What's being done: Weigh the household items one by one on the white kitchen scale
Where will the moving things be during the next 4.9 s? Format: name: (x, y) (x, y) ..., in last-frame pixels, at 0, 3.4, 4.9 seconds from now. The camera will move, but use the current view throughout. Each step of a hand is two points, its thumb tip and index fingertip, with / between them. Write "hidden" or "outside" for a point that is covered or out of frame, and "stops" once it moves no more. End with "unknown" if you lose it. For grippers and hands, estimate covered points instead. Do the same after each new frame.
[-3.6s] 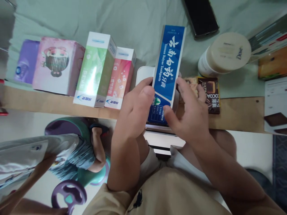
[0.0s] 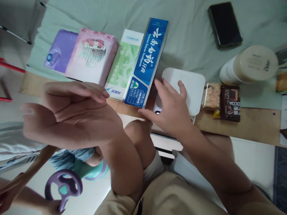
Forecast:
brown cocoa snack packet: (230, 103) outside (207, 98)
right hand: (135, 108)/(150, 81) (250, 107)/(278, 89) (220, 105)/(211, 96)

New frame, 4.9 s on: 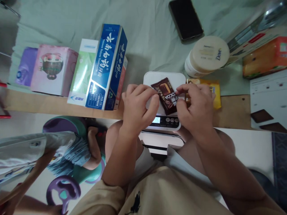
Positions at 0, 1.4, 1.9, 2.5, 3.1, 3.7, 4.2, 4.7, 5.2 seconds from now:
brown cocoa snack packet: (165, 96) (131, 87) stops
clear-wrapped pastry: (192, 84) (192, 84) (192, 91) (195, 99) (180, 95) (167, 93) (167, 93) (167, 93) (155, 84)
left hand: (155, 93)/(158, 99) (141, 96)/(147, 87) (180, 110)/(182, 104) (180, 110)/(183, 108) (169, 101)/(171, 103) (151, 95)/(155, 98) (151, 95)/(155, 95) (150, 94)/(154, 93) (154, 95)/(152, 85)
right hand: (181, 100)/(174, 92) (165, 105)/(158, 96) (189, 103)/(194, 87) (191, 104)/(192, 91) (172, 105)/(172, 88) (178, 97)/(176, 82) (183, 95)/(176, 84) (178, 96)/(174, 85) (164, 102)/(157, 87)

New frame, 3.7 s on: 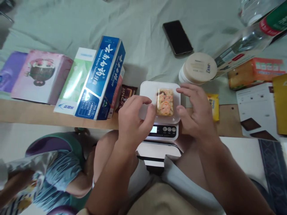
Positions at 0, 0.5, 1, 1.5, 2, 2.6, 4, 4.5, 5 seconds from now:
clear-wrapped pastry: (165, 103) (165, 103) (165, 103) (152, 93) (125, 89) (123, 96) stops
left hand: (149, 104)/(152, 107) (148, 104)/(153, 104) (148, 103)/(152, 102) (151, 104)/(150, 95) (135, 106)/(131, 94) (132, 114)/(129, 133) (150, 105)/(145, 90) (169, 119)/(160, 105) (177, 117)/(162, 100)
right hand: (176, 106)/(173, 91) (180, 105)/(173, 94) (175, 105)/(171, 94) (162, 111)/(154, 97) (134, 112)/(126, 101) (135, 111)/(124, 95) (167, 110)/(163, 99) (175, 109)/(172, 98) (185, 110)/(184, 97)

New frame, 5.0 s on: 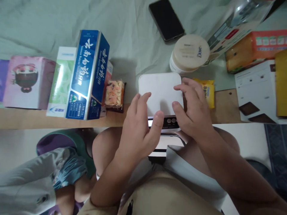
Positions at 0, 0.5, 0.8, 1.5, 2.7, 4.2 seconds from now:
yellow soap packet: (206, 93) (201, 93) (202, 89) (160, 96) (158, 95) (133, 97)
left hand: (162, 111)/(150, 93) (157, 108)/(160, 103) (162, 108)/(165, 107) (149, 106)/(153, 92) (149, 106)/(154, 96) (127, 104)/(132, 104)
right hand: (175, 102)/(174, 88) (188, 101)/(199, 81) (191, 99)/(202, 78) (156, 101)/(160, 82) (170, 98)/(163, 87) (140, 109)/(136, 101)

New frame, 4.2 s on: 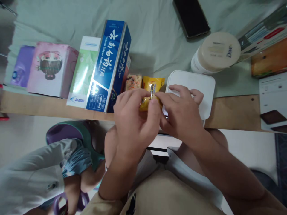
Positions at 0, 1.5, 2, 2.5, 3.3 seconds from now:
cream Dove jar: (217, 53) (211, 53) (206, 69) (200, 88) (140, 49)
left hand: (153, 99)/(154, 99) (205, 45)/(210, 45) unknown

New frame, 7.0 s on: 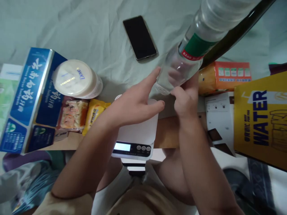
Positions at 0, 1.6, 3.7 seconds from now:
left hand: (160, 104)/(170, 71) (101, 171)/(110, 94) (119, 179)/(143, 100)

